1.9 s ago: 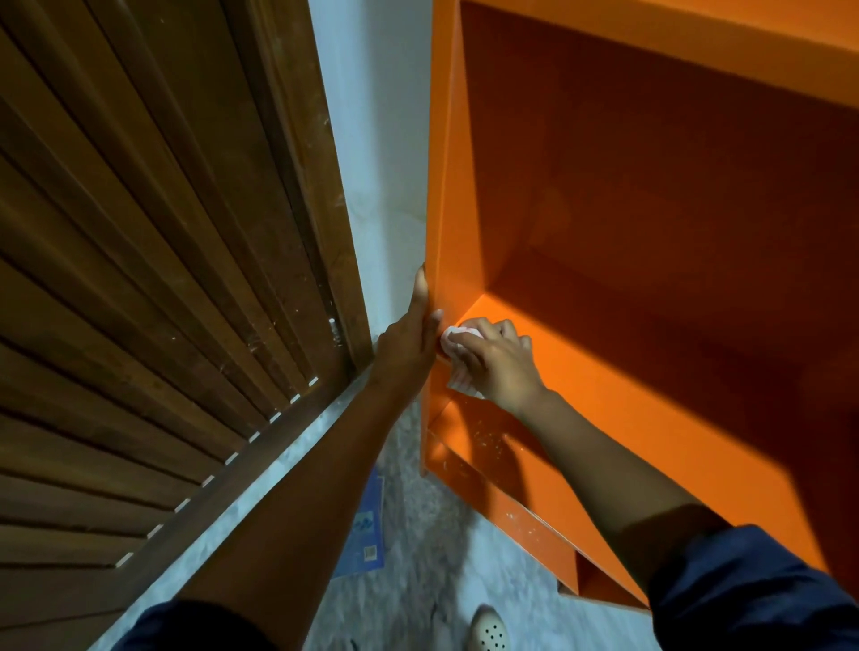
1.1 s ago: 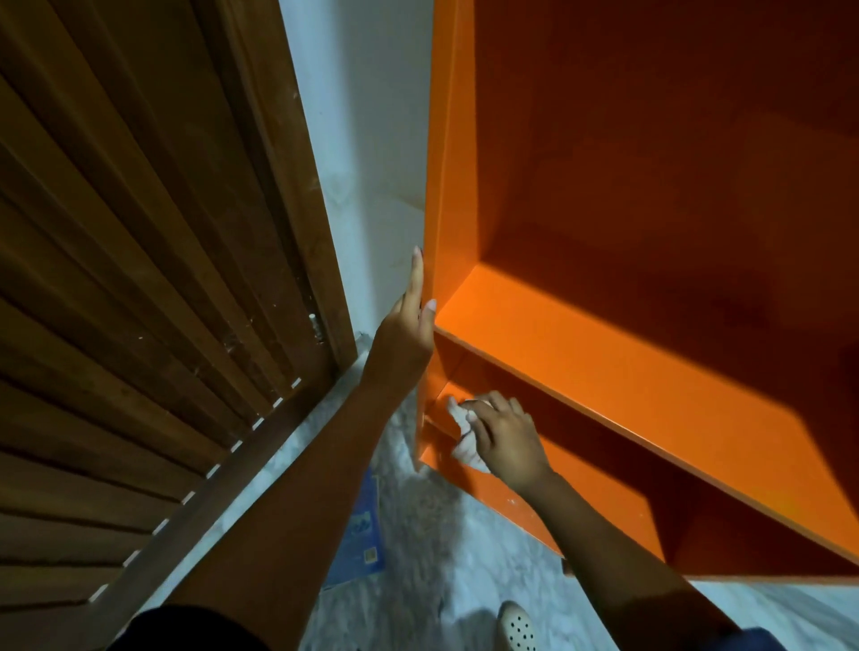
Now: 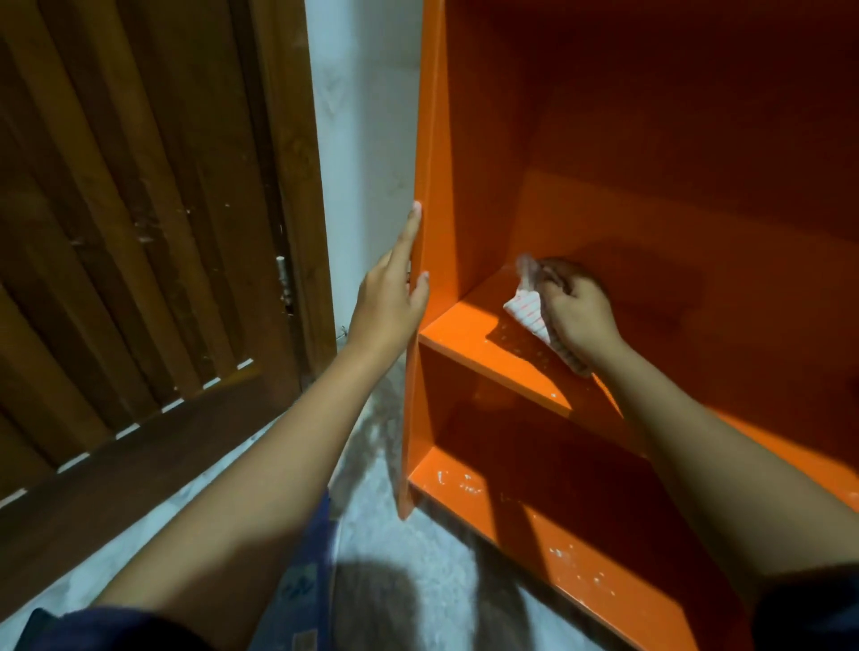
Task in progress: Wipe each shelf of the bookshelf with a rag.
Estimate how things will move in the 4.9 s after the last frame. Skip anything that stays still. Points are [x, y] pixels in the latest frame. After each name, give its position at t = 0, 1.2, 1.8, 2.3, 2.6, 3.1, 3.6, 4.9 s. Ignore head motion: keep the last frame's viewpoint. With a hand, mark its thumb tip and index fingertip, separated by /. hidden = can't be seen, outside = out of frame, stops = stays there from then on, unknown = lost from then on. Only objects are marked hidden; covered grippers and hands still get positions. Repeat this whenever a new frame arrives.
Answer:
white rag with pink stripes: [532, 309] [757, 449] [567, 370] [472, 353] [532, 310] [519, 305] [458, 323] [502, 441]
left hand: [429, 268]/[406, 197] [514, 368]/[501, 364] [489, 358]/[486, 355] [441, 271]/[427, 228] [433, 261]/[419, 198] [428, 264]/[407, 203] [434, 265]/[414, 204] [439, 331]/[408, 272]
right hand: [541, 267]/[529, 283] [791, 436]/[794, 435] [583, 359]/[589, 345] [475, 346]/[478, 352] [551, 295]/[528, 299] [518, 289]/[508, 300] [462, 317]/[451, 311] [511, 431]/[494, 421]

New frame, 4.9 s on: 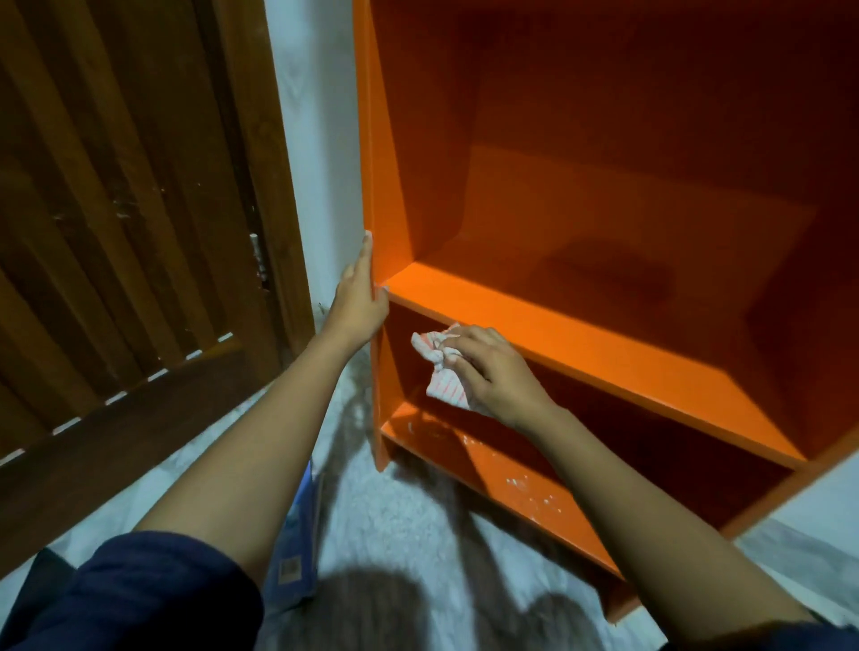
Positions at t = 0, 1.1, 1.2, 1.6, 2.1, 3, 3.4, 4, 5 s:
white rag with pink stripes: [444, 365] [503, 475] [486, 467] [426, 432] [421, 418] [417, 426] [429, 382] [414, 409] [387, 420]
left hand: [391, 278]/[362, 228] [380, 366]/[359, 340] [380, 367]/[359, 340] [381, 368]/[361, 339] [379, 369]/[361, 342] [384, 368]/[366, 339] stops
right hand: [450, 354]/[439, 351] [513, 466]/[514, 466] [496, 458]/[498, 452] [438, 423]/[430, 420] [426, 406]/[428, 399] [426, 414]/[417, 411] [419, 382]/[433, 379] [413, 400]/[408, 400] [388, 410]/[389, 396]

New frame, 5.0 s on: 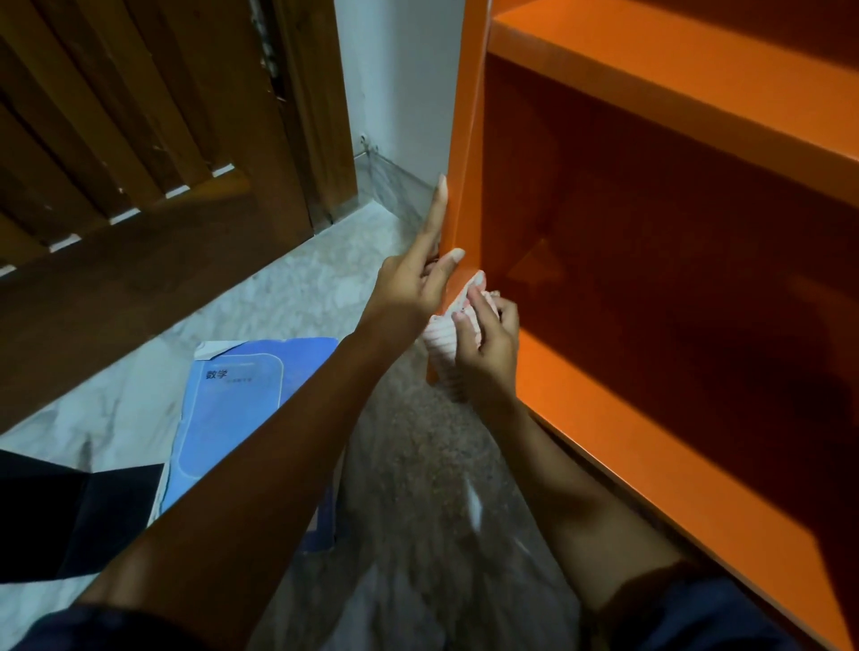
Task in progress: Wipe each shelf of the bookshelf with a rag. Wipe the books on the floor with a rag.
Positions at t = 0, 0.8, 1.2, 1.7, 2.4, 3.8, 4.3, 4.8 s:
white rag with pink stripes: [454, 329] [468, 342] [469, 379] [444, 324] [441, 352] [313, 412] [303, 409] [322, 396]
blue math textbook: [248, 427] [248, 427] [248, 427] [248, 427] [248, 427] [254, 443] [252, 436] [241, 427]
left hand: [457, 245]/[434, 173] [460, 246]/[434, 177] [451, 255]/[434, 175] [455, 229]/[447, 164] [453, 233]/[438, 171] [181, 372]/[171, 356] [180, 381]/[173, 357] [167, 365]/[166, 334]
right hand: [458, 316]/[461, 292] [463, 386]/[472, 358] [473, 383]/[472, 363] [454, 289]/[467, 274] [452, 343]/[448, 337] [324, 361]/[327, 375] [293, 388]/[315, 363] [299, 395]/[310, 380]

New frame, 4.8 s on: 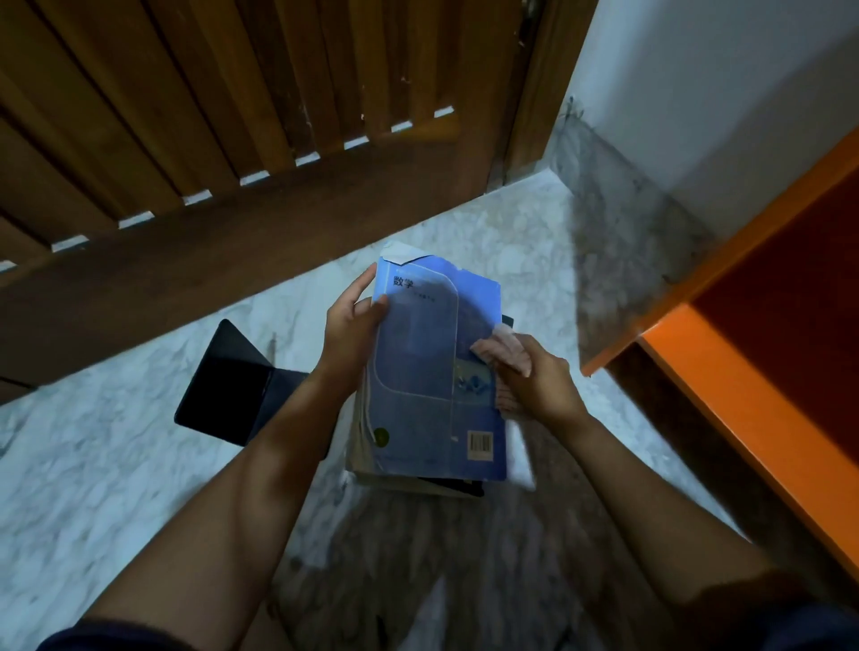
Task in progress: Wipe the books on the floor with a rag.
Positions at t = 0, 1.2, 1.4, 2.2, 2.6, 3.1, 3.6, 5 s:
white rag with pink stripes: [506, 360] outside hidden outside outside hidden hidden hidden

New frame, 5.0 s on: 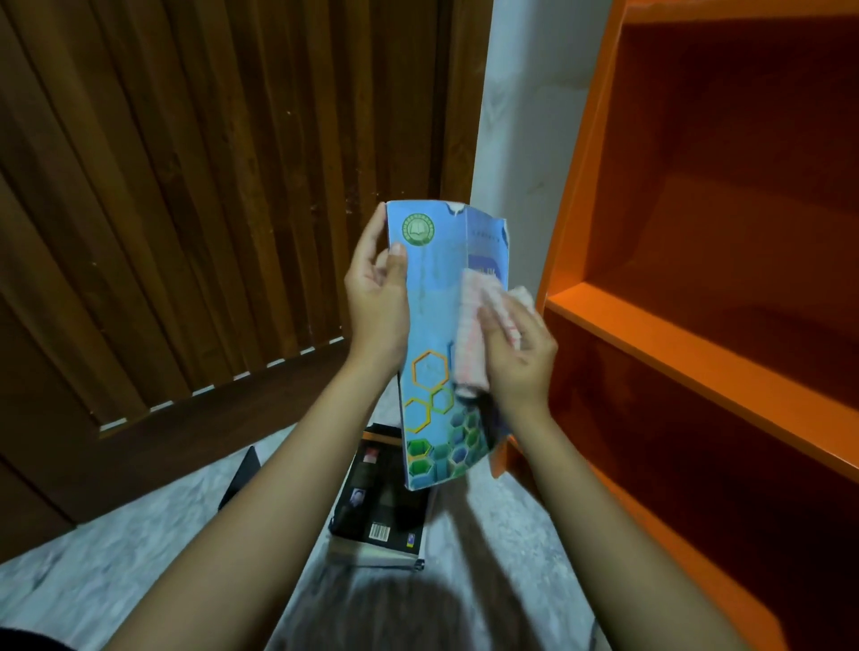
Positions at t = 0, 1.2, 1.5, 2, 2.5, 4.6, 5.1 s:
white rag with pink stripes: [483, 326] [644, 245] [653, 247] [651, 231] [640, 235] [423, 488] [421, 427]
blue math textbook: [447, 338] [576, 202] [607, 208] [615, 206] [613, 203] hidden [621, 194]
black Cyber Law book: [381, 490] [381, 490] hidden hidden hidden [389, 507] [377, 439]
left hand: [398, 246]/[385, 209] [525, 100]/[510, 49] [570, 132]/[562, 83] [593, 138]/[578, 90] [601, 136]/[585, 90] [363, 480]/[355, 473] [337, 391]/[339, 381]
right hand: [482, 310]/[485, 294] [639, 224]/[651, 180] [647, 218]/[670, 188] [656, 212]/[672, 182] [653, 214]/[659, 192] [417, 477]/[423, 464] [416, 417]/[419, 396]

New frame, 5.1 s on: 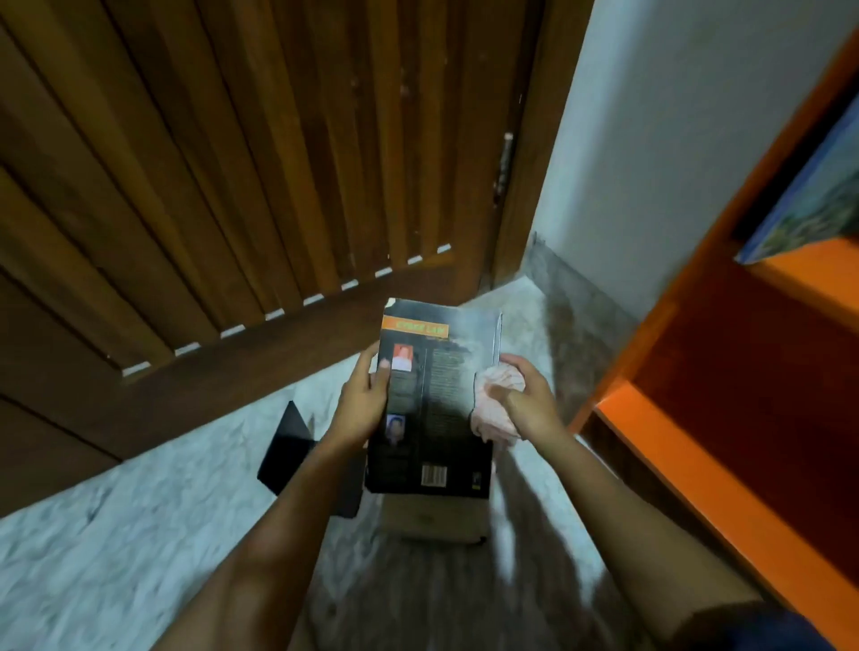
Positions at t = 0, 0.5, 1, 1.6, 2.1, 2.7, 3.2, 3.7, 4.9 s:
white rag with pink stripes: [495, 401] [659, 225] [741, 118] [582, 260] [598, 333] [709, 286] [665, 301] [581, 357] [640, 267]
black Cyber Law book: [434, 400] [767, 379] hidden hidden [606, 201] [783, 305] [769, 377] [706, 318] hidden
left hand: [392, 355]/[393, 340] [491, 194]/[488, 121] [544, 146]/[531, 46] [481, 122]/[450, 54] [410, 160]/[382, 99] [435, 161]/[413, 90] [537, 156]/[495, 91] [516, 176]/[492, 147] [514, 39]/outside
right hand: [489, 389]/[493, 360] [734, 155]/[725, 146] [790, 43]/[776, 28] [557, 236]/[546, 182] [577, 324]/[586, 277] [657, 295]/[692, 224] [608, 302]/[660, 225] [528, 383]/[563, 273] [618, 239]/[630, 143]

